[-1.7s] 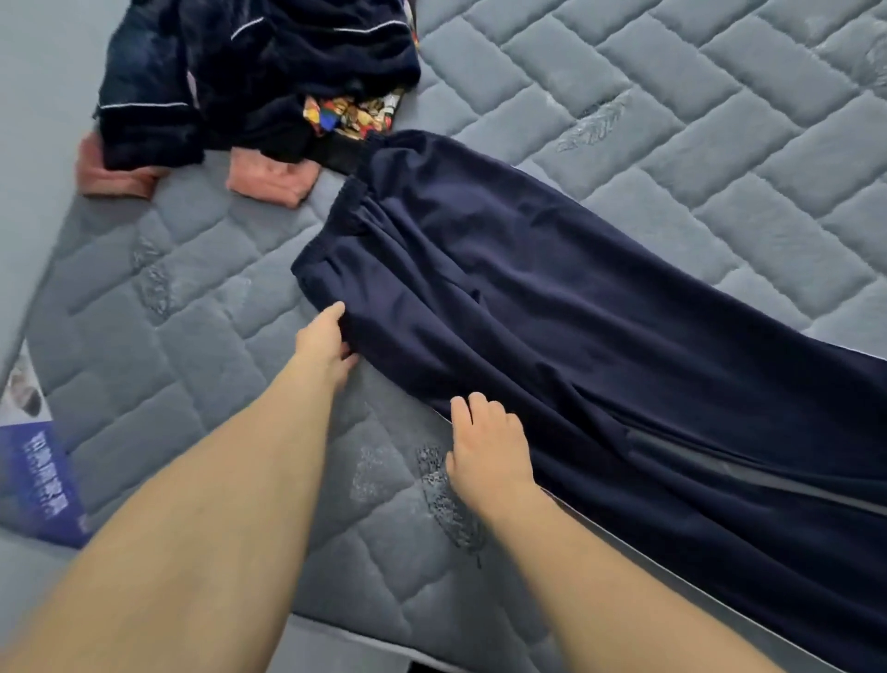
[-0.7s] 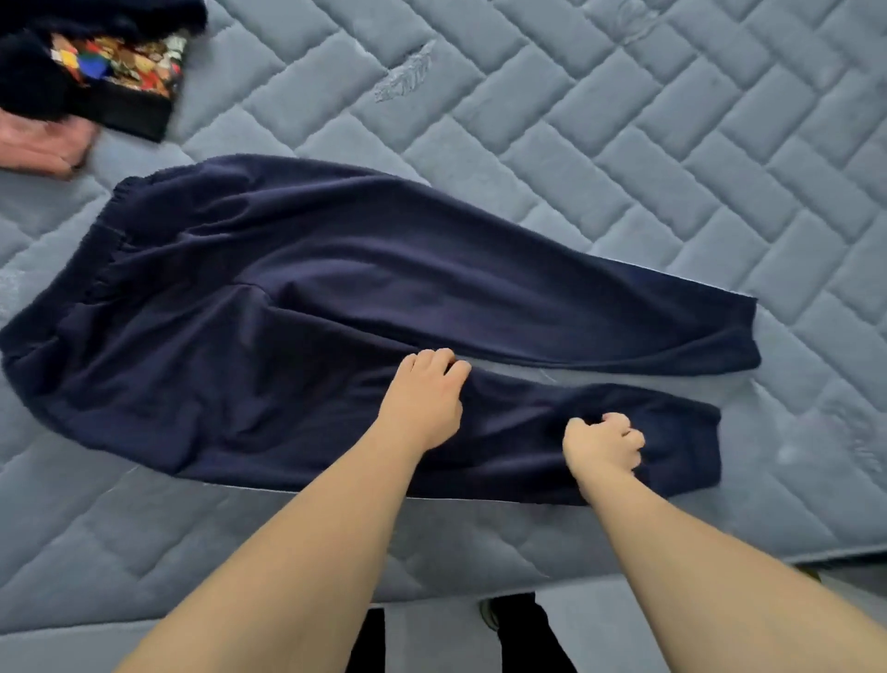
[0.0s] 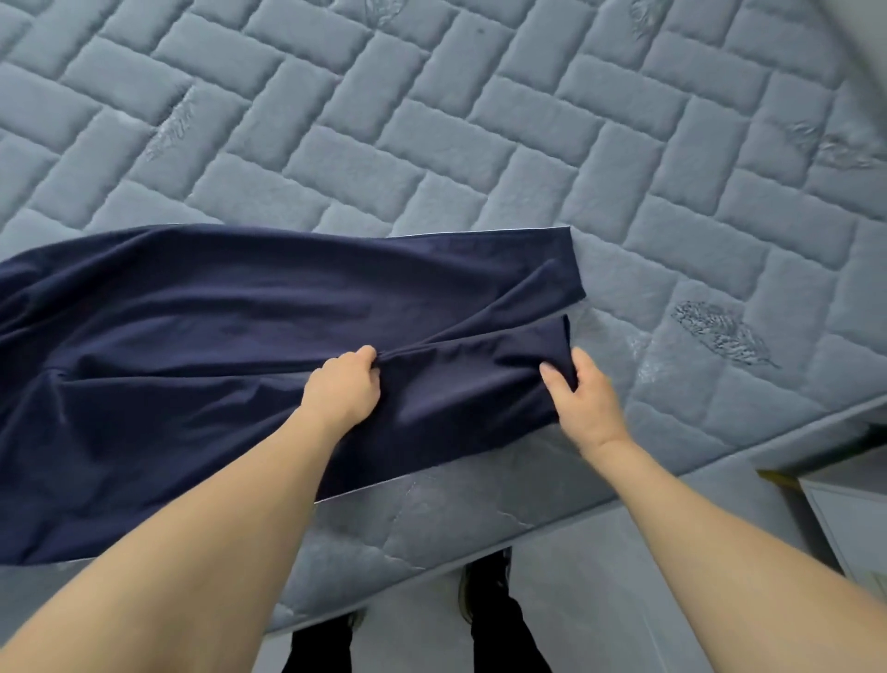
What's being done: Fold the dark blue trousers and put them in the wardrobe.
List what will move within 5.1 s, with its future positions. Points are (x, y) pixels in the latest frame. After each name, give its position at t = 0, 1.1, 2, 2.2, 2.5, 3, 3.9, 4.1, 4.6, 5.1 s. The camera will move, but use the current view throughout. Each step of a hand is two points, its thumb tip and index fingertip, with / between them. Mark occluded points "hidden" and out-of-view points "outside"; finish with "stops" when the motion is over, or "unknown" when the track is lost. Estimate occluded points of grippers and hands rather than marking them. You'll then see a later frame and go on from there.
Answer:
dark blue trousers with white side stripes: (249, 354) (327, 293) (179, 357) (181, 357) (172, 343) (110, 388) (199, 454) (206, 454) (236, 453) (266, 450)
left hand: (370, 364)/(363, 370) (372, 202)/(367, 188) outside outside/(13, 275) outside outside (300, 518)/(308, 486) (354, 495)/(370, 450) (459, 478)/(503, 450) (475, 509)/(498, 483)
right hand: (543, 363)/(550, 370) (571, 252)/(562, 244) (164, 268)/(150, 221) (170, 250)/(183, 210) (179, 235)/(192, 221) (166, 314)/(141, 305) (423, 399)/(468, 406) (463, 347)/(502, 356) (582, 363)/(555, 386) (571, 414)/(568, 405)

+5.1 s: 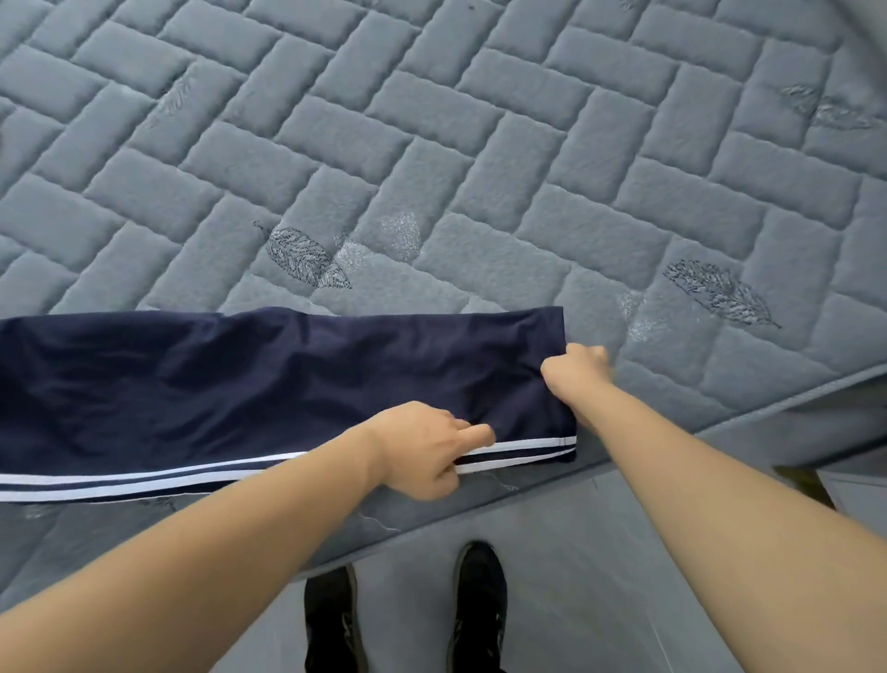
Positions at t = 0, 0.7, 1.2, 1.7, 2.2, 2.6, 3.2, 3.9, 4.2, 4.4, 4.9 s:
dark blue trousers with white side stripes: (236, 391) (350, 400) (116, 365) (148, 406) (32, 415) (12, 387) (286, 315) (426, 343) (371, 381) (349, 390) (342, 370)
left hand: (451, 460)/(479, 438) (399, 365)/(402, 351) (324, 312)/(309, 263) outside outside outside (405, 331)/(382, 305) (425, 352)/(414, 342) (232, 388)/(215, 402) (245, 408)/(246, 417) (234, 404)/(239, 410)
right hand: (558, 372)/(557, 366) (509, 407)/(527, 402) (495, 387)/(518, 305) (72, 342)/(87, 303) outside outside (358, 213)/(376, 233) (498, 300)/(493, 294) (315, 309)/(315, 281) (265, 311)/(271, 304) (207, 320)/(233, 314)

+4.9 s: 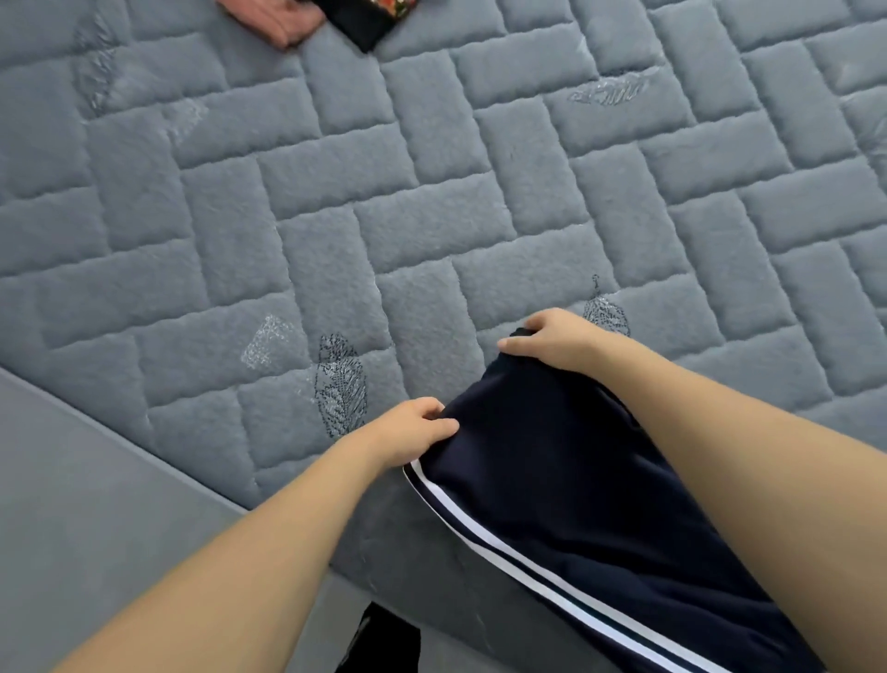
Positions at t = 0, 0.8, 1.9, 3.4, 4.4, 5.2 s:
dark blue trousers with white side stripes: (589, 513) (600, 498) (612, 509) (613, 502) (605, 497) (721, 622)
left hand: (456, 423)/(454, 430) (424, 442)/(419, 449) (435, 433)/(456, 441) (465, 428)/(480, 422) (416, 436)/(389, 415) (597, 571)/(587, 564)
right hand: (501, 341)/(525, 355) (583, 345)/(554, 314) (507, 380)/(500, 331) (505, 381)/(500, 336) (505, 380)/(501, 334) (694, 453)/(684, 430)

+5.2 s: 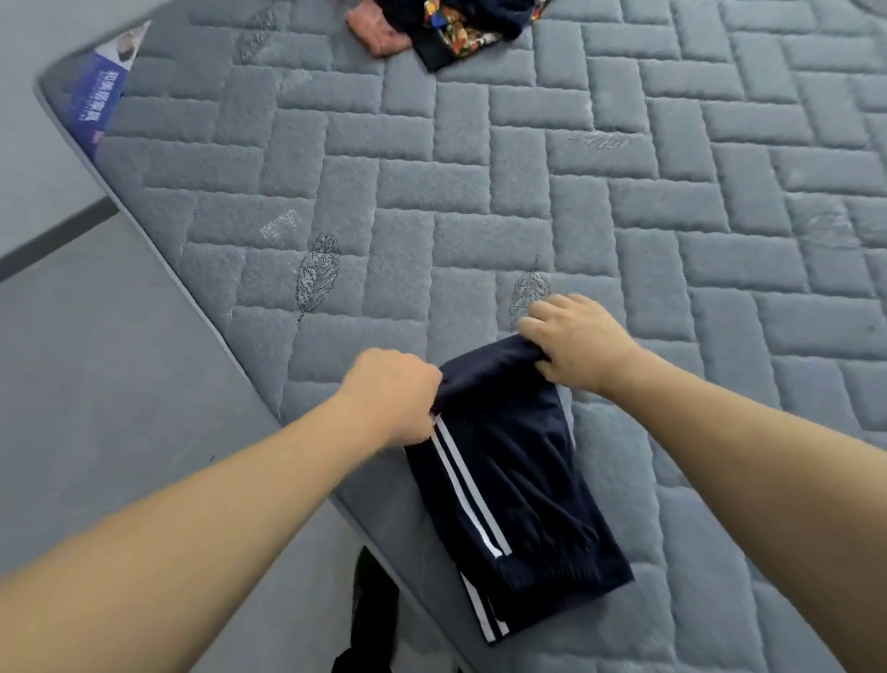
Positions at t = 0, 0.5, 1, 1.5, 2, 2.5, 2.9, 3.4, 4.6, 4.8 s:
dark blue trousers with white side stripes: (513, 479) (544, 502) (518, 483) hidden hidden hidden hidden hidden hidden hidden
left hand: (431, 402)/(424, 392) (560, 570)/(535, 561) (522, 481)/(501, 454) unknown
right hand: (540, 358)/(537, 337) (619, 599)/(630, 587) (561, 508)/(558, 511) unknown

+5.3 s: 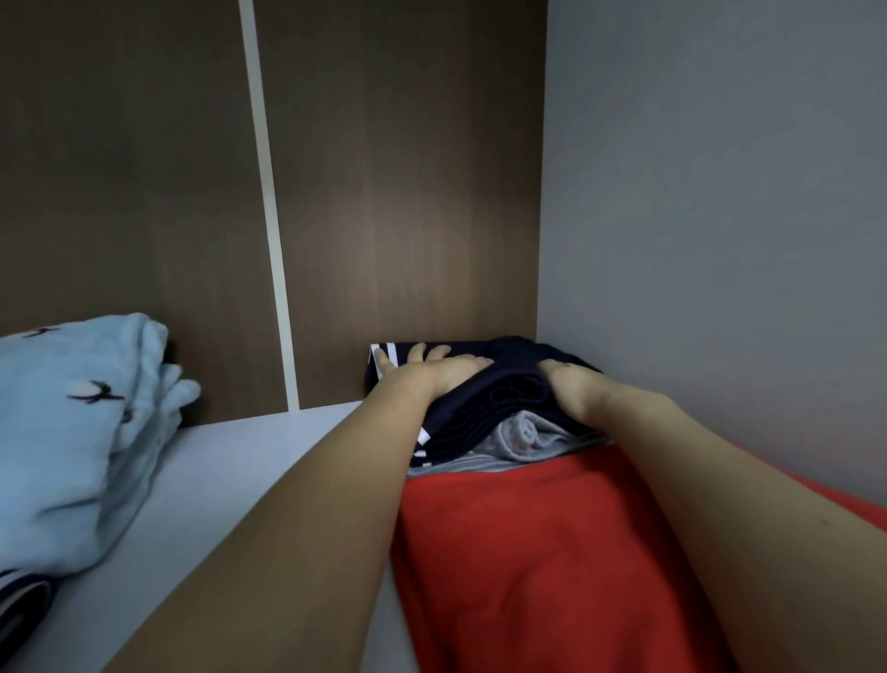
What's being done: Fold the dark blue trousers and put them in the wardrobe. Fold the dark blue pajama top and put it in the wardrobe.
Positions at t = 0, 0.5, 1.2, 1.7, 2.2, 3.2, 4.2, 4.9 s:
dark blue trousers with white side stripes: (492, 386) (531, 379) (531, 379) (531, 379) (531, 379) hidden hidden hidden
left hand: (495, 357)/(476, 360) (461, 299)/(434, 292) outside/(828, 64) unknown
right hand: (548, 369)/(537, 384) (567, 323)/(582, 301) unknown

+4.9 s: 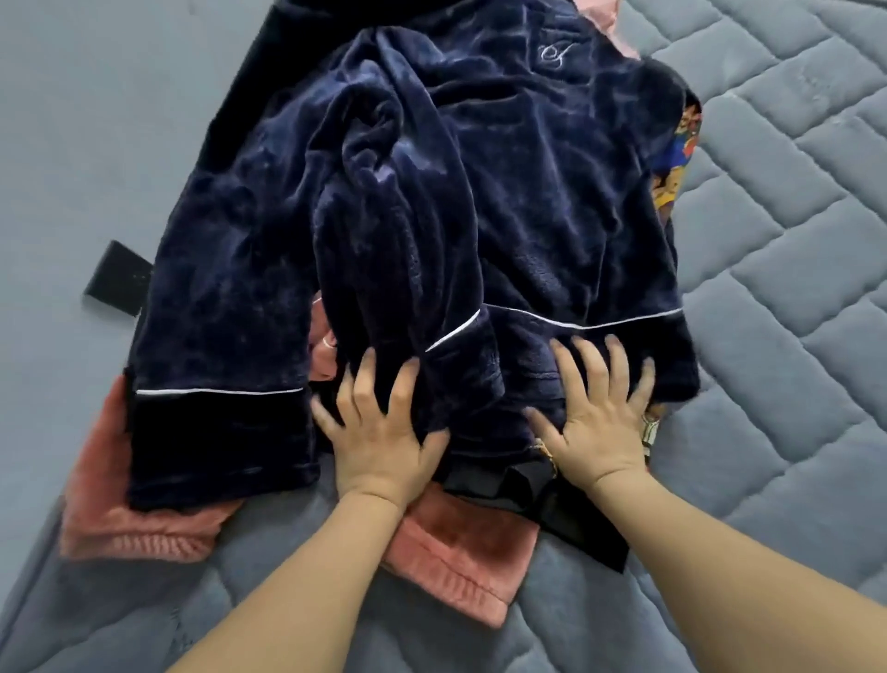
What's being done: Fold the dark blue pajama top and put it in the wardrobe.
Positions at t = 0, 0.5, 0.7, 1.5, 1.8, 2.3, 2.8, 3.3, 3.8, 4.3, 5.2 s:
dark blue velvet pajama top: (443, 208) (456, 227) (460, 234) outside outside outside outside outside outside outside outside
left hand: (442, 422)/(403, 358) (429, 408)/(399, 382) (423, 406)/(395, 382) outside unknown
right hand: (527, 400)/(560, 340) (539, 399)/(559, 368) (534, 386)/(558, 367) outside outside outside outside outside outside outside outside

